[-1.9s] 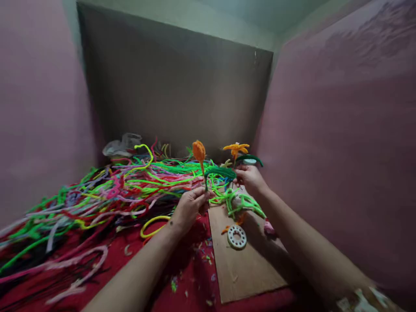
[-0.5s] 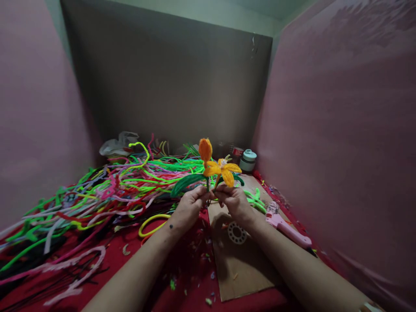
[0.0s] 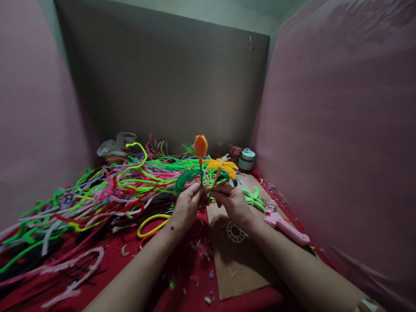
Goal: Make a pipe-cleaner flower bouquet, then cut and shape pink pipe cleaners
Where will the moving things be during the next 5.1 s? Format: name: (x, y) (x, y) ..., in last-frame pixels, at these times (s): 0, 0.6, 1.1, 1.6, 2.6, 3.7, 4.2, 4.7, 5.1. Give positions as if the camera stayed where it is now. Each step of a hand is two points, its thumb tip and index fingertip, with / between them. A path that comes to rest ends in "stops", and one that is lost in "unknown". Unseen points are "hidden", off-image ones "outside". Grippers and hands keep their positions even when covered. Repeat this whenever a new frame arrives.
orange pipe-cleaner tulip bud with leaf: (201, 151) (214, 152) (220, 150) (227, 152) (220, 150) (186, 140) (180, 141) (186, 142) (195, 143)
open orange pipe-cleaner flower with leaf: (220, 168) (222, 169) (230, 167) (228, 170) (224, 168) (198, 156) (194, 155) (191, 155) (199, 157)
pale yellow pipe-cleaner flower with leaf: hidden hidden hidden hidden hidden hidden (243, 136) (214, 161) (221, 159)
left hand: (209, 189)/(209, 193) (212, 190)/(213, 201) (214, 193)/(213, 195) (214, 194)/(211, 200) (219, 199)/(219, 201) (203, 188)/(203, 191) (203, 188)/(200, 191) (204, 188)/(204, 191) (210, 192)/(209, 196)
right hand: (211, 193)/(209, 196) (210, 193)/(213, 202) (213, 191)/(218, 202) (212, 192)/(211, 200) (211, 193)/(215, 202) (234, 175)/(236, 173) (236, 161)/(241, 165) (207, 195)/(207, 201) (209, 190)/(210, 198)

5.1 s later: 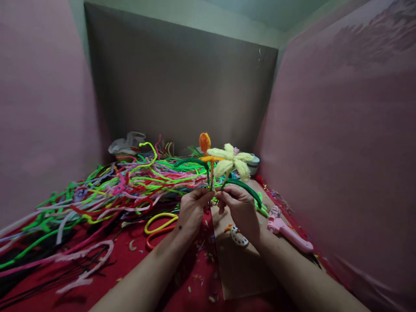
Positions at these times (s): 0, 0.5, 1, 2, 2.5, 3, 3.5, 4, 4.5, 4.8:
orange pipe-cleaner tulip bud with leaf: (205, 146) (203, 145) (209, 147) (227, 152) (235, 153) (234, 151) (239, 150) (244, 150) (248, 154) (226, 143)
open orange pipe-cleaner flower with leaf: (209, 159) (209, 158) (212, 161) (220, 165) (222, 166) (221, 164) (226, 164) (230, 164) (229, 166) (217, 160)
pale yellow pipe-cleaner flower with leaf: (230, 162) (227, 168) (233, 172) (246, 170) (248, 171) (247, 169) (253, 166) (256, 166) (256, 170) (241, 159)
left hand: (217, 193)/(216, 197) (218, 194)/(215, 199) (223, 198)/(220, 202) (225, 200)/(223, 205) (221, 201)/(222, 204) (222, 201)/(225, 203) (230, 201)/(230, 207) (228, 202)/(227, 217) (224, 202)/(223, 213) (221, 197)/(221, 207)
right hand: (217, 191)/(218, 199) (214, 198)/(216, 202) (219, 195)/(219, 201) (220, 198)/(223, 207) (220, 196)/(214, 194) (221, 195)/(214, 193) (223, 195)/(217, 191) (224, 195)/(218, 192) unknown

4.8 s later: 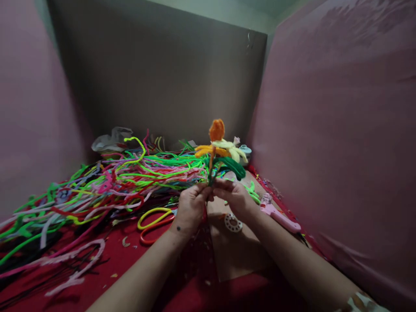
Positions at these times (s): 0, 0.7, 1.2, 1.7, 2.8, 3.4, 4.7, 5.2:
orange pipe-cleaner tulip bud with leaf: (216, 134) (203, 130) (195, 130) (195, 133) (195, 132) (204, 135) (228, 143) (242, 144)
open orange pipe-cleaner flower with leaf: (207, 152) (197, 149) (213, 149) (207, 153) (209, 151) (200, 156) (219, 162) (227, 161)
pale yellow pipe-cleaner flower with leaf: (231, 150) (220, 144) (210, 142) (210, 143) (209, 141) (220, 147) (242, 160) (251, 162)
small white tape roll: (233, 223) (229, 217) (235, 202) (227, 197) hidden hidden hidden hidden
left hand: (212, 189)/(213, 198) (210, 185)/(212, 195) (212, 186)/(218, 192) (215, 189)/(222, 192) (216, 187)/(220, 191) (217, 189)/(219, 194) (229, 201)/(228, 212) (233, 200)/(231, 212)
right hand: (214, 192)/(208, 185) (230, 221)/(224, 203) (241, 202)/(237, 184) (227, 203)/(228, 186) (225, 205)/(223, 198) (229, 196)/(226, 199) stops

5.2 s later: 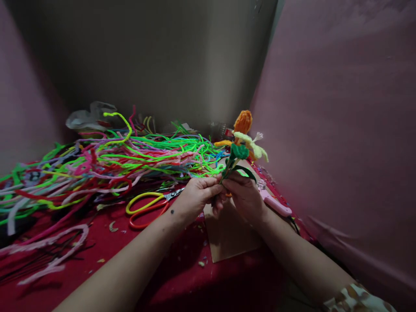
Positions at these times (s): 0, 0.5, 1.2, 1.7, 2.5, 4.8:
open orange pipe-cleaner flower with leaf: (224, 144) (242, 147) (254, 157) (258, 158) (249, 155) (240, 152)
pale yellow pipe-cleaner flower with leaf: (251, 146) (253, 148) (253, 146) (247, 145) (239, 143) (216, 137)
left hand: (230, 185)/(226, 197) (226, 179)/(223, 191) (228, 185)/(226, 199) (228, 187)/(230, 193) (228, 182)/(218, 181) (227, 181)/(224, 179)

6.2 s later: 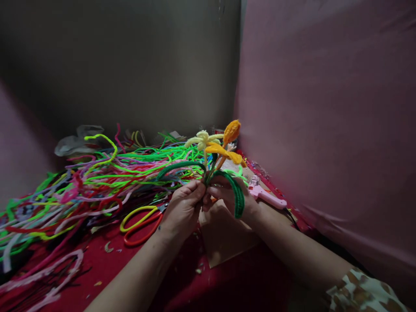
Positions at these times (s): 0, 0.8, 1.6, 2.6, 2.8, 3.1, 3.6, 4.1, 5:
orange pipe-cleaner tulip bud with leaf: (231, 134) (241, 135) (204, 130) (211, 123) (210, 123) (203, 128) (204, 129) (213, 127) (216, 130)
open orange pipe-cleaner flower with leaf: (222, 153) (227, 160) (199, 151) (198, 147) (216, 147) (208, 149) (208, 146) (212, 147) (204, 154)
pale yellow pipe-cleaner flower with leaf: (203, 140) (231, 146) (226, 143) (220, 140) (204, 138) (181, 141) (181, 139) (191, 143) (212, 141)
left hand: (209, 184)/(208, 191) (214, 189)/(215, 202) (211, 187)/(212, 198) (209, 187)/(213, 203) (204, 183)/(207, 189) (197, 188)/(202, 194) (205, 184)/(206, 195) (208, 193)/(207, 200) (207, 187)/(207, 198)
right hand: (210, 189)/(204, 191) (213, 190)/(212, 196) (207, 188)/(203, 189) (208, 185)/(203, 188) (201, 178)/(199, 180) (197, 178)/(199, 184) (203, 182)/(204, 181) (206, 184)/(207, 189) (201, 183)/(203, 182)

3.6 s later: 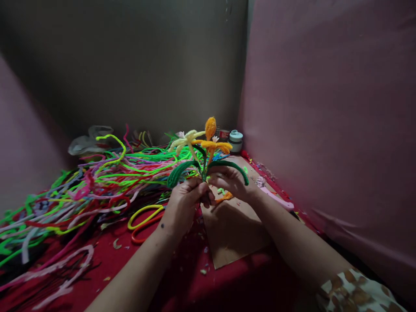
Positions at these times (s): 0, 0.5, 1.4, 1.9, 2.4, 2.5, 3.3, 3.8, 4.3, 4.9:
orange pipe-cleaner tulip bud with leaf: (210, 130) (219, 128) (222, 131) (213, 130) (213, 134) (214, 134) (209, 131) (221, 129) (222, 131) (225, 135)
open orange pipe-cleaner flower with leaf: (214, 146) (218, 148) (210, 154) (207, 154) (204, 152) (203, 152) (213, 152) (225, 152) (224, 152) (224, 157)
pale yellow pipe-cleaner flower with leaf: (188, 140) (197, 143) (218, 141) (238, 145) (229, 146) (229, 147) (220, 142) (212, 142) (210, 141) (203, 144)
left hand: (211, 184)/(211, 195) (214, 193)/(213, 201) (212, 187)/(213, 199) (213, 205)/(217, 216) (213, 190)/(210, 186) (208, 189)/(210, 192) (215, 185)/(216, 196) (218, 186)/(219, 203) (221, 187)/(222, 192) (206, 191)/(208, 190)
right hand: (209, 183)/(210, 181) (212, 184)/(213, 190) (207, 183)/(209, 182) (217, 199)/(208, 194) (207, 183)/(205, 186) (205, 183)/(205, 186) (211, 183)/(207, 186) (213, 183)/(218, 190) (212, 182)/(216, 191) (207, 181)/(206, 187)

